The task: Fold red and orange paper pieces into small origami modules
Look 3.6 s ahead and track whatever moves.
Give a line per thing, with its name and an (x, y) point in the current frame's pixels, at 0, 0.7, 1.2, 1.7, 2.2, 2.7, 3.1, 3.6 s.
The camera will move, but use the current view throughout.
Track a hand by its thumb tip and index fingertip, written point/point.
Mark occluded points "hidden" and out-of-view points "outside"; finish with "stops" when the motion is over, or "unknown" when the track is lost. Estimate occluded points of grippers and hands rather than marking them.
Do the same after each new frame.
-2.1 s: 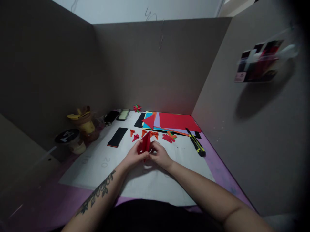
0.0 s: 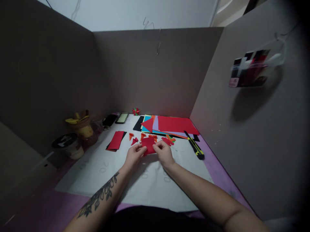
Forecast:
left hand: (148, 147)/(146, 146) (147, 147)/(147, 150) (147, 148)/(148, 149) (147, 147)/(146, 151) (146, 148)/(147, 150) (147, 148)/(147, 150) (147, 148)/(147, 150) (146, 147)/(146, 153)
right hand: (154, 144)/(157, 148) (154, 145)/(157, 149) (154, 145)/(156, 148) (153, 146)/(157, 145) (153, 147)/(154, 141) (152, 146)/(155, 147) stops

